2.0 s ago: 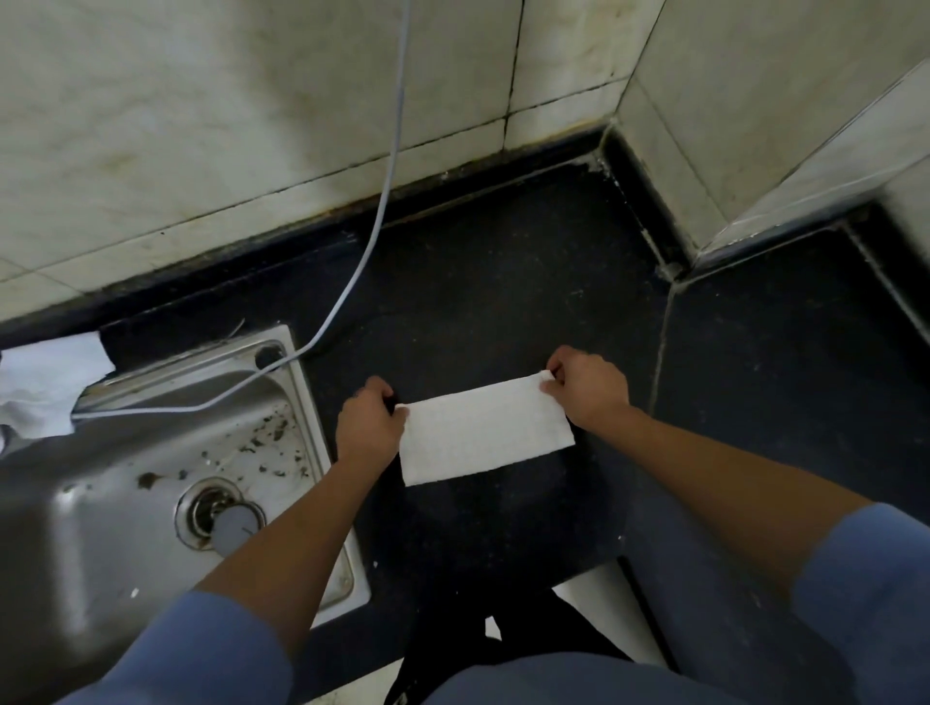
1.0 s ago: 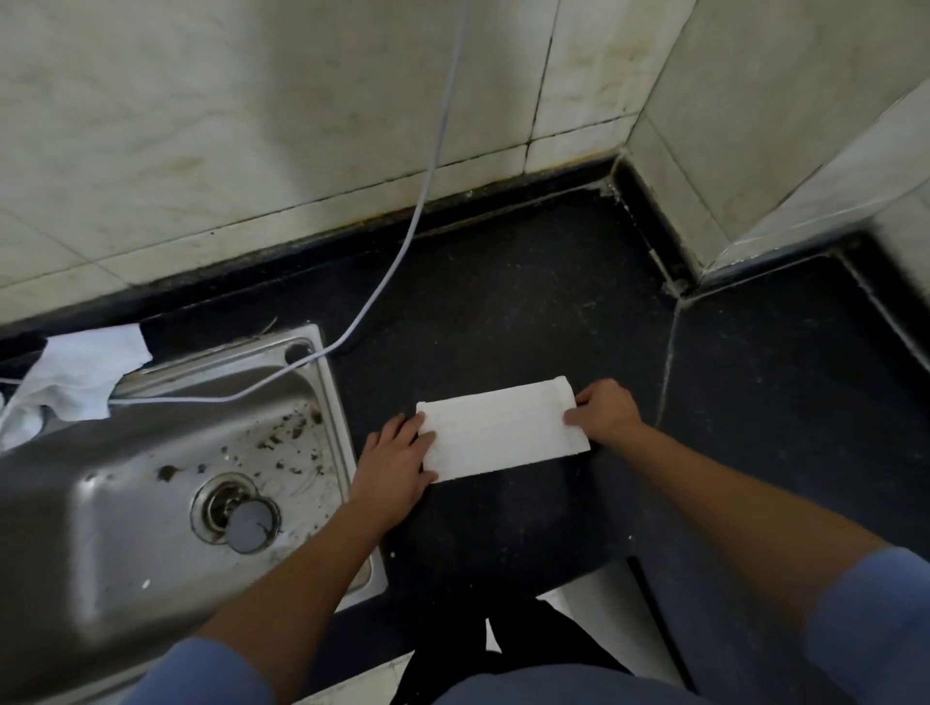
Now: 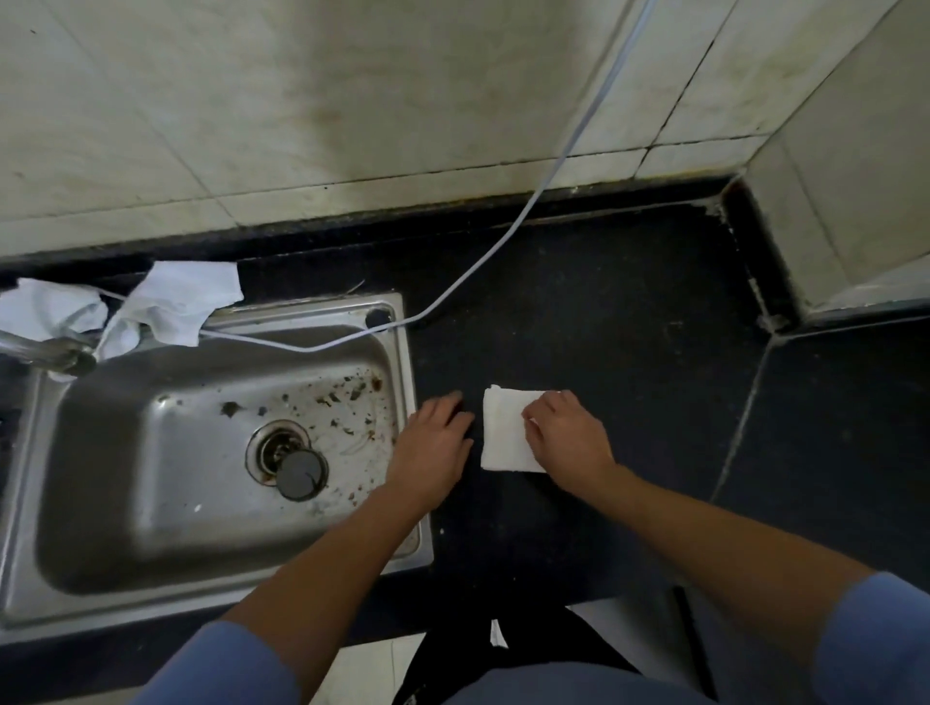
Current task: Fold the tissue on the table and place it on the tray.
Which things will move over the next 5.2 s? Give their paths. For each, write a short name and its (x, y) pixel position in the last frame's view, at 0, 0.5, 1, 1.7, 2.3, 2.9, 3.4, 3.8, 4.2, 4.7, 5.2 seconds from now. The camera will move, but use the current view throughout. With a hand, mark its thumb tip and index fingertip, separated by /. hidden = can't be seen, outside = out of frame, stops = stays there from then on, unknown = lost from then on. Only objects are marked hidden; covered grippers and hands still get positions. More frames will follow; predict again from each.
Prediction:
white square tissue: (516, 430) (521, 431) (516, 433) (666, 511) outside hidden hidden hidden hidden hidden hidden
left hand: (469, 441)/(470, 412) (496, 454)/(497, 400) (431, 489)/(411, 437) (503, 484)/(517, 438) outside unknown
right hand: (529, 422)/(531, 415) (541, 448)/(562, 398) (518, 426)/(519, 400) (673, 508)/(693, 506) outside unknown

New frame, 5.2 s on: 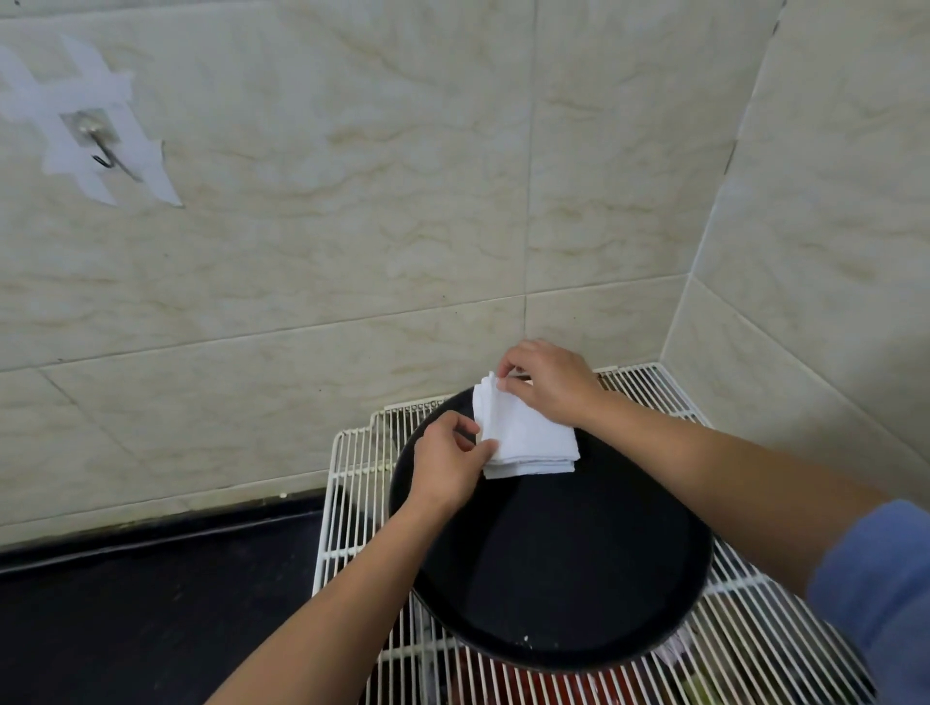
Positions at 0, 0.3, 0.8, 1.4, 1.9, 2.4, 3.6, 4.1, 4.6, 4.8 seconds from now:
white square tissue: (526, 423) (520, 423) (500, 416) (500, 416) hidden hidden hidden hidden hidden hidden
left hand: (493, 442)/(478, 437) (484, 445)/(475, 446) (415, 500)/(406, 505) outside unknown
right hand: (503, 377)/(503, 376) (485, 382)/(482, 382) (466, 381)/(457, 365) outside unknown

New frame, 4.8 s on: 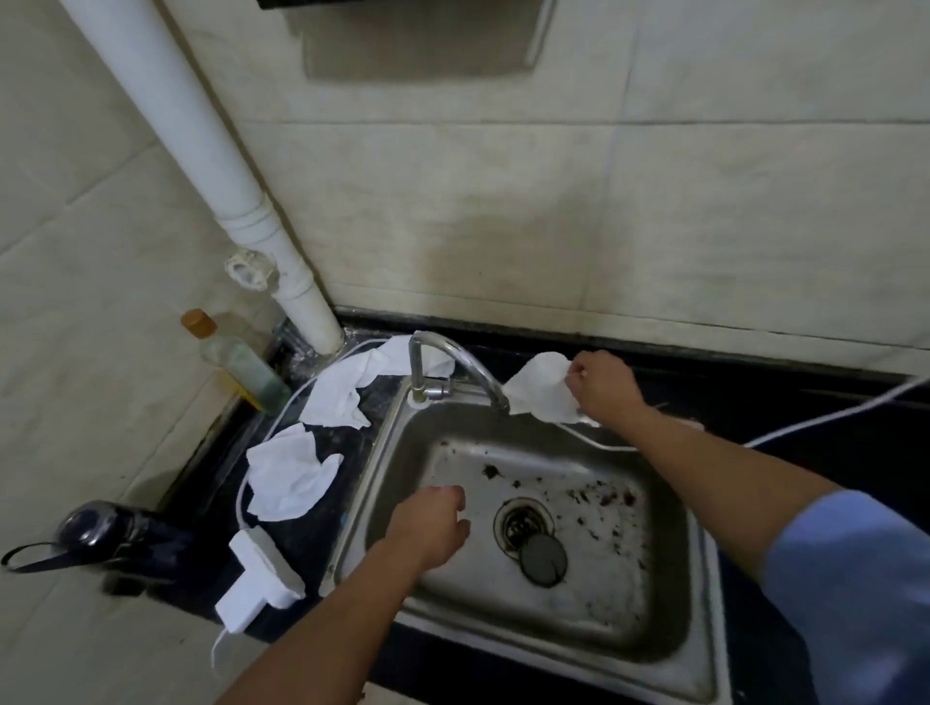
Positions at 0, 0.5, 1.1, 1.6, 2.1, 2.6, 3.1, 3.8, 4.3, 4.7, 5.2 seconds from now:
white square tissue: (545, 388) (833, 559) (923, 703) outside outside outside (885, 628) (911, 656) (908, 672) outside outside
left hand: (471, 516)/(464, 497) (634, 615)/(627, 585) outside (856, 635)/(844, 638) (880, 641)/(862, 627) (862, 623)/(877, 628) (808, 621)/(774, 609) (805, 609)/(803, 590) outside outside (833, 604)/(840, 602)
right hand: (575, 374)/(578, 384) (889, 525)/(878, 545) outside outside outside outside outside outside outside outside outside

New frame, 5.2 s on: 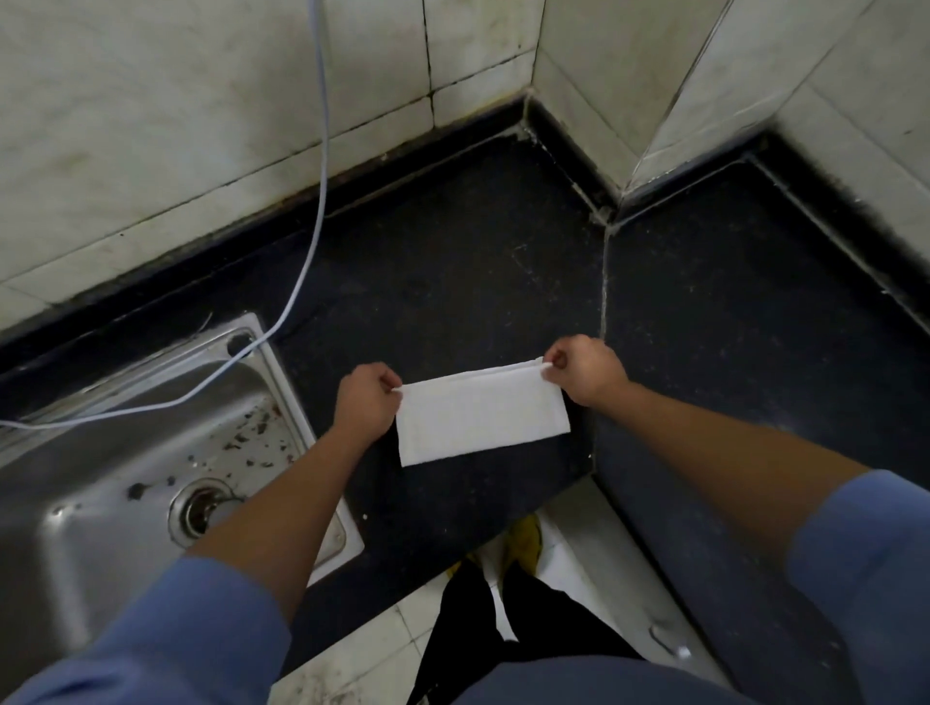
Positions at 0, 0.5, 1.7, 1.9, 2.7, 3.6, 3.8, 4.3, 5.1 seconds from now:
white square tissue: (481, 413) (479, 411) (456, 412) (432, 419) (446, 419) (439, 414) (465, 386) (730, 621) outside
left hand: (392, 397)/(398, 392) (410, 392)/(414, 384) (370, 470)/(363, 446) (347, 495)/(340, 472) (412, 440)/(407, 394) (332, 506)/(321, 490) (348, 463)/(339, 447) (613, 549)/(614, 527) outside
right hand: (546, 370)/(545, 366) (529, 365)/(529, 355) (484, 398)/(488, 393) (409, 425)/(422, 424) (461, 428)/(465, 375) (433, 410)/(433, 397) (447, 407)/(460, 380) (778, 655)/(795, 638) unknown

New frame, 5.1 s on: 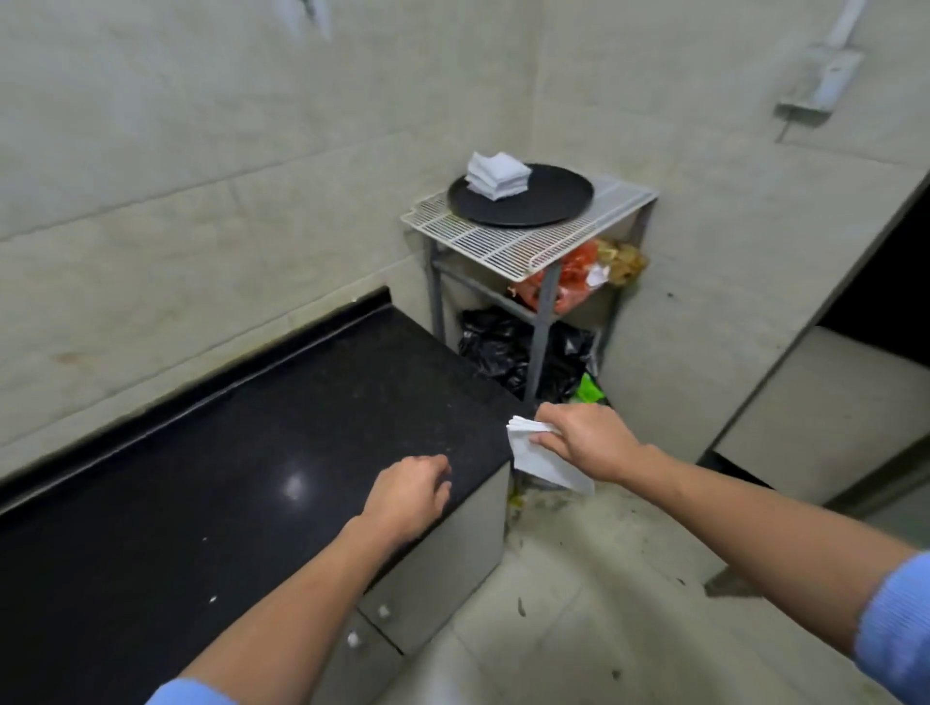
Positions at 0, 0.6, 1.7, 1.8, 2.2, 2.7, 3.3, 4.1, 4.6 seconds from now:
white square tissue: (545, 456) (580, 241) (487, 176) (485, 180) (485, 188) (482, 192) (482, 192) hidden hidden
left hand: (449, 477)/(447, 470) (507, 238)/(506, 238) (491, 169)/(483, 171) (489, 171)/(481, 170) (486, 173)/(480, 171) (474, 188)/(470, 190) (478, 229)/(470, 231) (336, 645)/(318, 655) outside
right hand: (529, 433)/(542, 425) (577, 203)/(581, 203) (484, 143)/(484, 142) (480, 149)/(479, 149) (477, 158)/(472, 162) (474, 170)/(460, 159) (479, 144)/(461, 141) (319, 486)/(318, 483) outside

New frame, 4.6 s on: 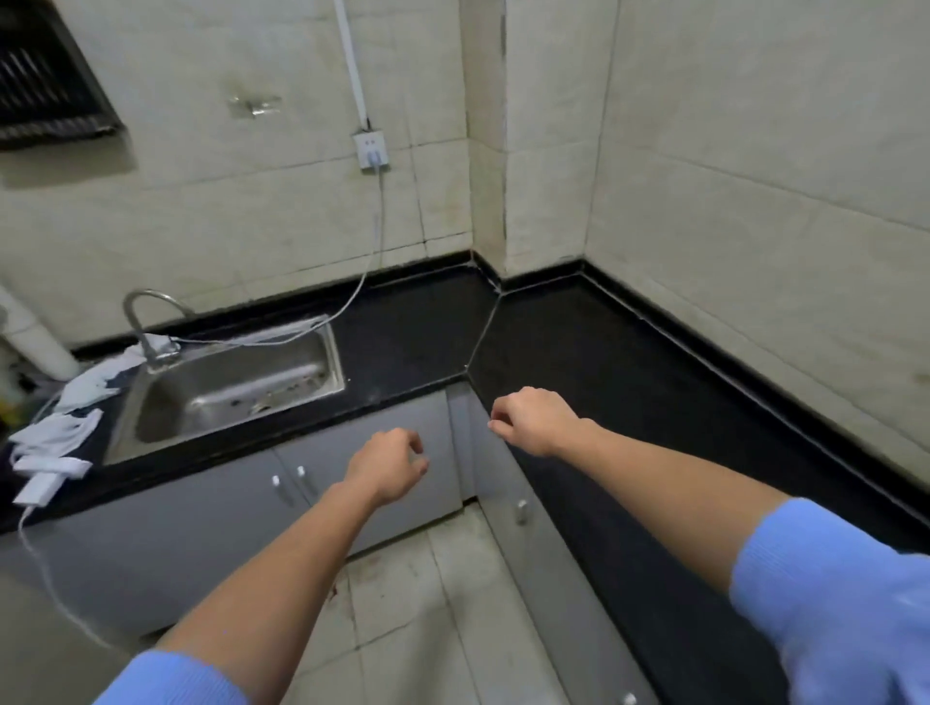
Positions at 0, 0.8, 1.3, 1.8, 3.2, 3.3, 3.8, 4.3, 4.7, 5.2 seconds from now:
white square tissue: (55, 435) (55, 435) (55, 435) (56, 426) (347, 298) (361, 301) (379, 343) (385, 341) (407, 317) (423, 327)
left hand: (427, 460)/(418, 452) (229, 343)/(226, 343) (145, 375)/(144, 379) (66, 430)/(55, 426) (338, 284)/(339, 284) (354, 289)/(355, 289) (365, 332)/(368, 336) (369, 338)/(362, 336) (389, 319)/(381, 315) (389, 315)/(391, 313)
right hand: (489, 422)/(499, 425) (281, 312)/(292, 316) (203, 338)/(212, 343) (173, 381)/(179, 385) (392, 317)/(398, 320) (404, 317)/(410, 321) (420, 330)/(425, 336) (403, 325)/(406, 327) (427, 294)/(429, 297) (448, 313)/(456, 312)

